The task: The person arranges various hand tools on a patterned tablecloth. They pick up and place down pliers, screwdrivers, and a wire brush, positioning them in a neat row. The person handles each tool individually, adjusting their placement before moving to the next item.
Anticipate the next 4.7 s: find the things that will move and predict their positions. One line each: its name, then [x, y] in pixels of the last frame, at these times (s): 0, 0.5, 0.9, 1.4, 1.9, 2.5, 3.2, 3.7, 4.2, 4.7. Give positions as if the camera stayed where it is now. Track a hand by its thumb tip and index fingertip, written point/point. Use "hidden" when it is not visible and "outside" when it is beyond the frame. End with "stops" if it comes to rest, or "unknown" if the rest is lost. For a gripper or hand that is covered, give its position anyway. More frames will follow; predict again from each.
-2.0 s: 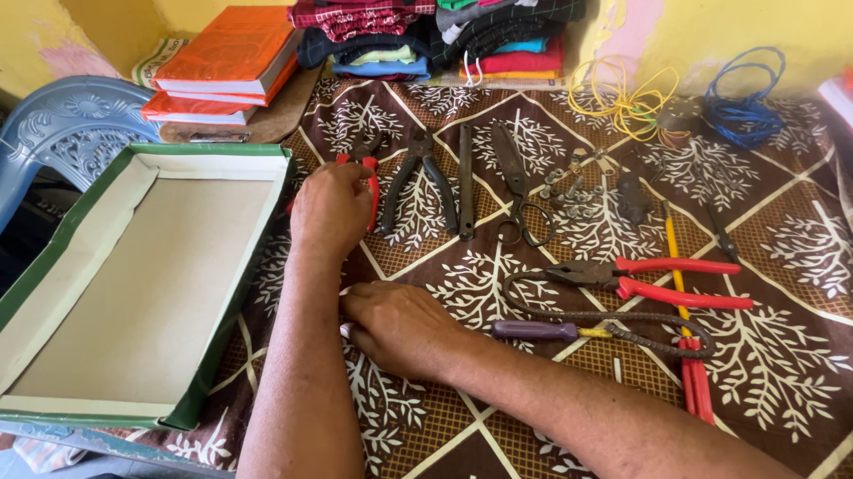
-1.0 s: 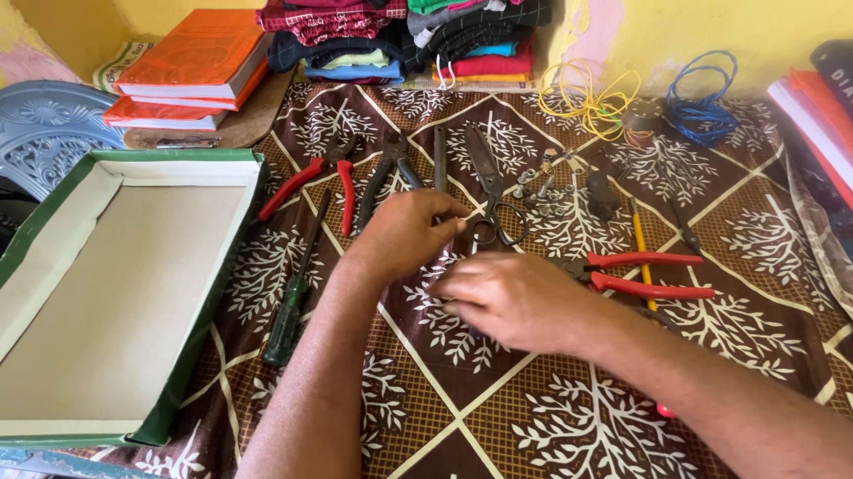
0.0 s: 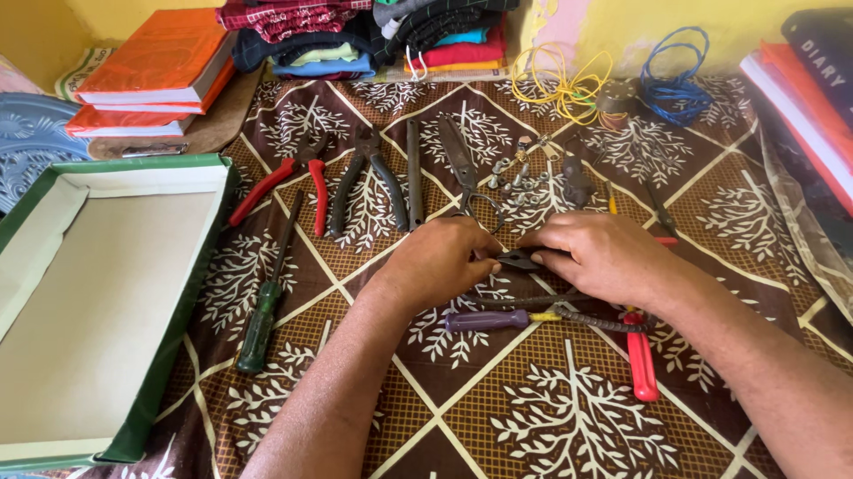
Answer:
purple-handled screwdriver with yellow collar: [522, 318] [522, 318] [518, 317] [504, 316] [534, 250] [524, 207] [507, 189] [487, 200] [487, 205] [493, 209]
left hand: [494, 268]/[495, 254] [485, 263]/[488, 257] [473, 257]/[483, 248] [467, 254]/[474, 245] [522, 260]/[532, 243] [501, 224]/[499, 217] [472, 179]/[468, 193] [461, 176]/[467, 180] [469, 184]/[475, 179] [479, 188]/[483, 181]
right hand: [539, 262]/[522, 243] [509, 322]/[515, 298] [506, 344]/[504, 312] [486, 338]/[491, 311] [544, 217]/[537, 193] [573, 190]/[574, 164] [571, 188]/[551, 184] [523, 236]/[505, 207] [516, 240]/[492, 211] [516, 240]/[489, 214]

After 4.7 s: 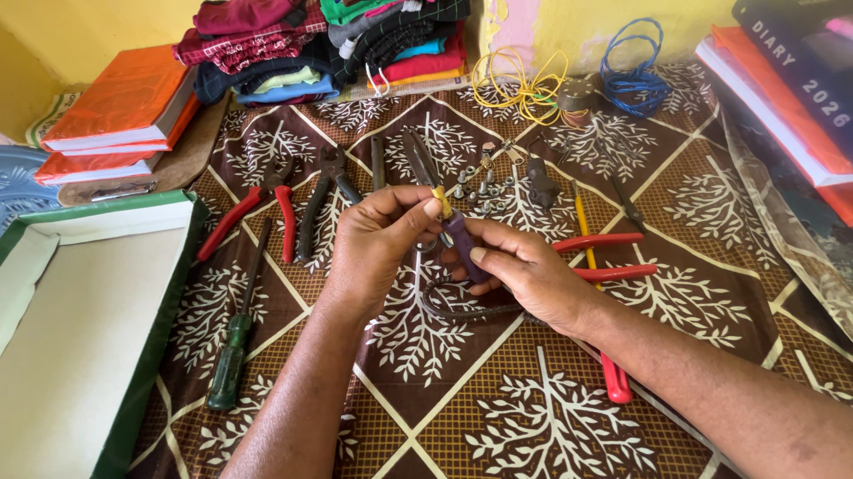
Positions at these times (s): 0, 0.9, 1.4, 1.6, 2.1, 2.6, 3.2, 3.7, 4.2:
left hand: [432, 205]/[437, 197] [431, 210]/[439, 169] [446, 238]/[447, 196] [452, 240]/[449, 206] [466, 247]/[464, 227] [463, 244]/[460, 232] [466, 244]/[462, 227] [475, 247]/[468, 247] [477, 245]/[467, 241]
right hand: [475, 252]/[450, 228] [474, 248]/[456, 214] [484, 243]/[461, 213] [509, 229]/[460, 218] [478, 243]/[459, 210] [475, 238]/[457, 204] [478, 234]/[464, 200] stops

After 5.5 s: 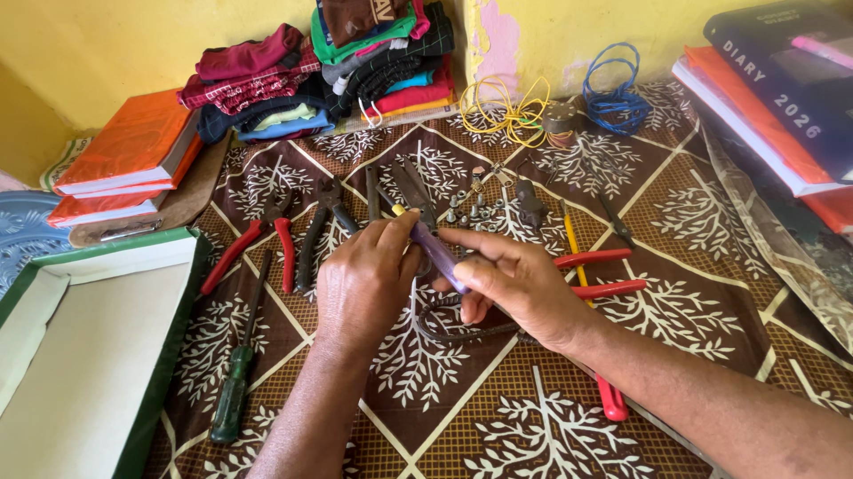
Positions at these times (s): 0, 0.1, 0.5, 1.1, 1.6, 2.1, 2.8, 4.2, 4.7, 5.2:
purple-handled screwdriver with yellow collar: [417, 229] [417, 226] [424, 215] [425, 226] [422, 221] [416, 229] [410, 229] [336, 236] [264, 273] [257, 329]
left hand: [419, 244]/[409, 214] [420, 244]/[411, 212] [413, 225]/[407, 210] [412, 228]/[416, 205] [411, 228]/[418, 203] [410, 227]/[406, 220] [410, 225]/[408, 225] [337, 229]/[320, 204] [257, 257]/[260, 249] [251, 287]/[256, 277]
right hand: [464, 268]/[445, 231] [460, 278]/[443, 231] [453, 283]/[452, 224] [455, 272]/[463, 233] [469, 257]/[453, 235] [468, 257]/[442, 239] [450, 290]/[435, 245] [345, 305]/[340, 273] [263, 331]/[275, 295] [227, 366]/[245, 335]

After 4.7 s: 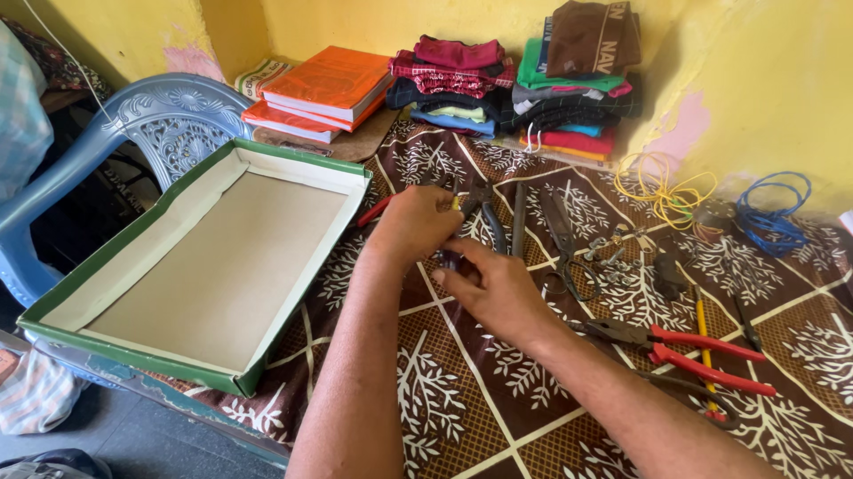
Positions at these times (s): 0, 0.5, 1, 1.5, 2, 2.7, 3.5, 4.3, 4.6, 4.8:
purple-handled screwdriver with yellow collar: [453, 233] [417, 276] [413, 271] [418, 267] [422, 266] [417, 270] hidden [420, 270] stops
left hand: [455, 217]/[449, 212] [420, 239]/[421, 233] [410, 247]/[406, 240] [401, 237]/[398, 233] [393, 239]/[391, 235] [390, 239]/[387, 233] [462, 221]/[465, 212] [605, 300]/[595, 298] [621, 306]/[614, 303] [633, 316]/[620, 314]
right hand: [441, 279]/[451, 255] [403, 294]/[415, 275] [404, 304]/[407, 283] [404, 320]/[409, 289] [408, 319]/[411, 296] [407, 323]/[405, 304] [465, 301]/[462, 300] [647, 327]/[647, 316] [652, 336]/[657, 323] [656, 336]/[659, 322]

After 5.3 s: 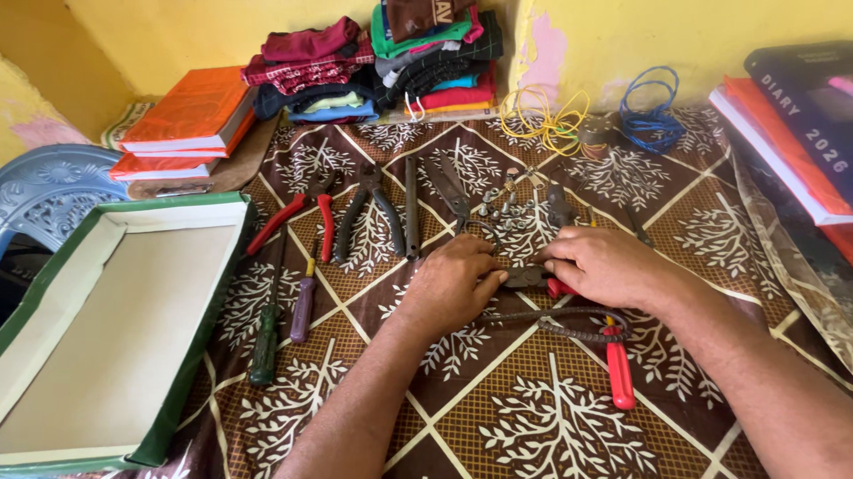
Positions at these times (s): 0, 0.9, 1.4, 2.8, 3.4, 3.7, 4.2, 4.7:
large red-handled combination pliers: [552, 279] [551, 277] [547, 221] [506, 205] [504, 203] [505, 205] stops
left hand: [505, 276]/[493, 267] [506, 280]/[492, 273] [485, 221]/[481, 221] [493, 226]/[518, 237] [475, 219]/[501, 237] [470, 216]/[496, 240] [472, 216]/[491, 245] [474, 219]/[493, 249]
right hand: [550, 267]/[545, 257] [562, 274]/[551, 260] [559, 225]/[549, 208] [530, 223]/[510, 219] [537, 220]/[516, 219] [541, 219]/[520, 226] [542, 219]/[528, 240] [543, 220]/[526, 239]

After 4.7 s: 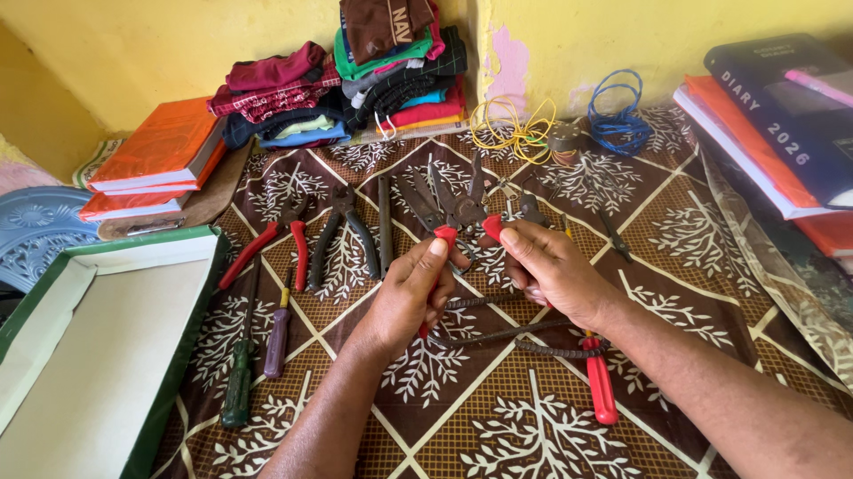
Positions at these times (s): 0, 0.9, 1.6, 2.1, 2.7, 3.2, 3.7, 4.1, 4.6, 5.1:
large red-handled combination pliers: [469, 229] [470, 231] [472, 223] [473, 226] [454, 239] [456, 243] [457, 240] [456, 243] [479, 224] [471, 228]
left hand: [438, 238]/[462, 265] [446, 246]/[468, 268] [452, 236]/[443, 230] [480, 254]/[471, 230] [464, 248]/[466, 257] [453, 248]/[470, 248] [439, 250]/[464, 243] [435, 248]/[466, 218] [458, 246]/[476, 257] [453, 241]/[474, 256]
right hand: [509, 233]/[495, 253] [506, 240]/[490, 257] [510, 238]/[485, 248] [492, 251]/[483, 233] [467, 280]/[462, 230] [477, 271]/[474, 244] [478, 261]/[480, 225] [475, 260]/[476, 274] [502, 240]/[500, 253] [497, 244]/[499, 251]

